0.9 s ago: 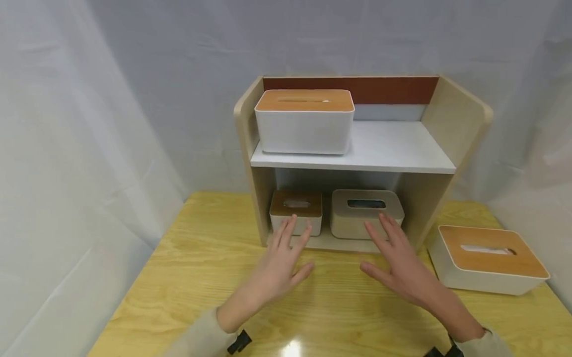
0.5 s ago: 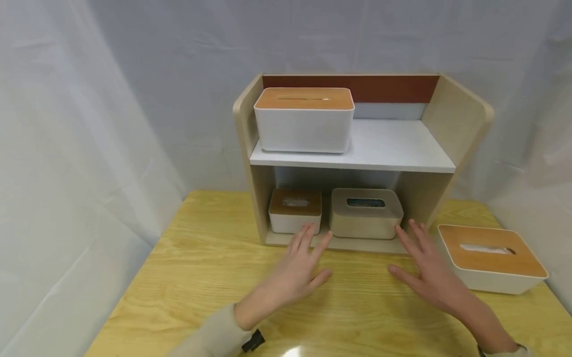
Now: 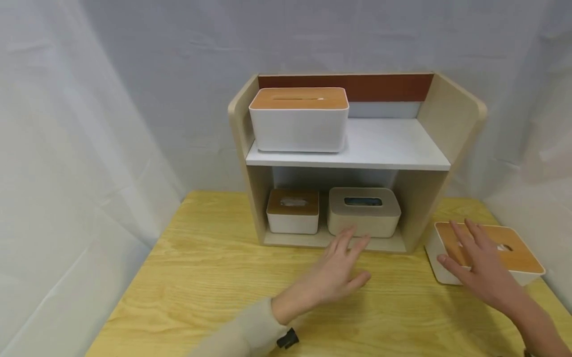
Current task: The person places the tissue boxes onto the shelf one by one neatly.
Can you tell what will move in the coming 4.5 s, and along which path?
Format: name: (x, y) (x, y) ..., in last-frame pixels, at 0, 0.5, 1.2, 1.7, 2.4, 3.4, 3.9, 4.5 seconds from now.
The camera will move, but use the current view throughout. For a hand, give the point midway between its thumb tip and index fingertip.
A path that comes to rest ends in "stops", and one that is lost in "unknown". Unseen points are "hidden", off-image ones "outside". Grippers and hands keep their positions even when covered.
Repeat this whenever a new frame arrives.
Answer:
shallow white tissue box with wooden lid: (484, 254) (484, 254) (484, 254) (486, 255) (486, 260) (470, 257) (449, 243) (434, 212)
left hand: (360, 251) (399, 258) (426, 257) (433, 253) (430, 261) (404, 256) (383, 248) (365, 223)
right hand: (433, 236) (474, 233) (503, 246) (500, 252) (505, 258) (496, 258) (483, 249) (475, 224)

